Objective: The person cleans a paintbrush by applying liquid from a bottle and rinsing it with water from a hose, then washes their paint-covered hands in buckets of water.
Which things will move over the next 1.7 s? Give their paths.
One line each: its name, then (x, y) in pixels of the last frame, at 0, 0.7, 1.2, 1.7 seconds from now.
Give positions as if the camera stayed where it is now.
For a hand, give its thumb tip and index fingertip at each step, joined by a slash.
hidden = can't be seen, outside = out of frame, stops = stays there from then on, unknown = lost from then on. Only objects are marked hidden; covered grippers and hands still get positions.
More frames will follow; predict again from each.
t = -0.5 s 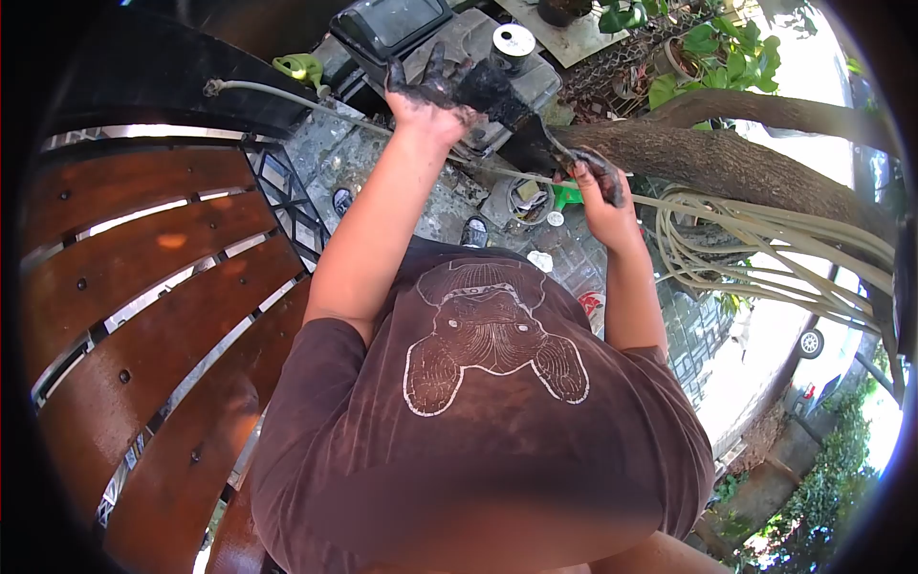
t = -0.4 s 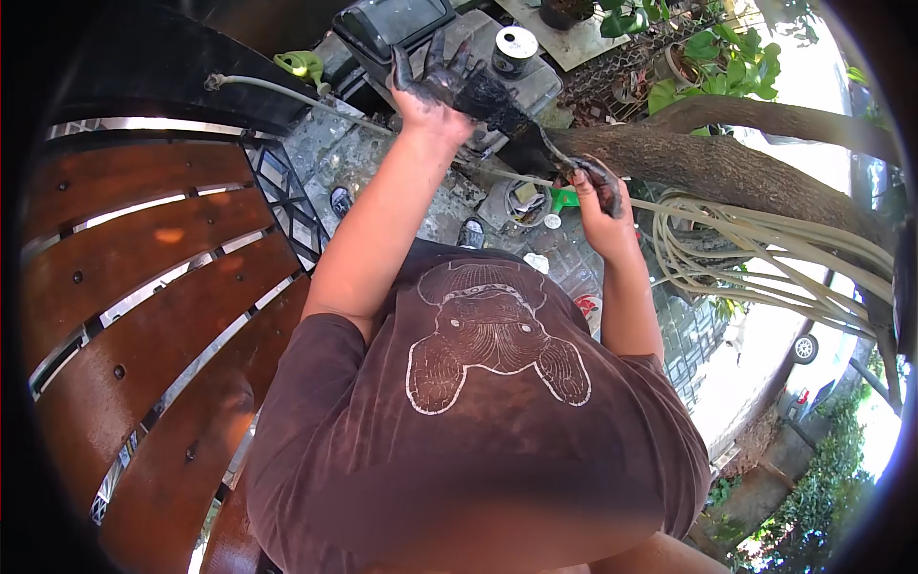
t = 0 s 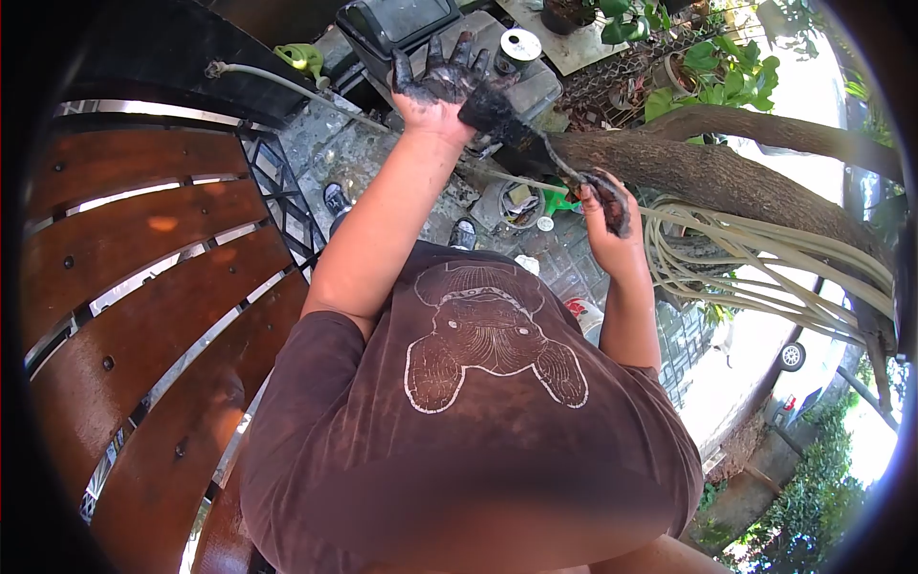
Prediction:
black paint-covered paintbrush: (526, 141) (520, 146) (522, 149) (509, 150)
left hand: (394, 43)/(436, 20) (379, 61)/(434, 34) (379, 68)/(436, 38) (386, 64)/(429, 41)
right hand: (581, 190)/(579, 184) (580, 200)/(580, 187) (580, 197)/(583, 182) (565, 209)/(572, 186)

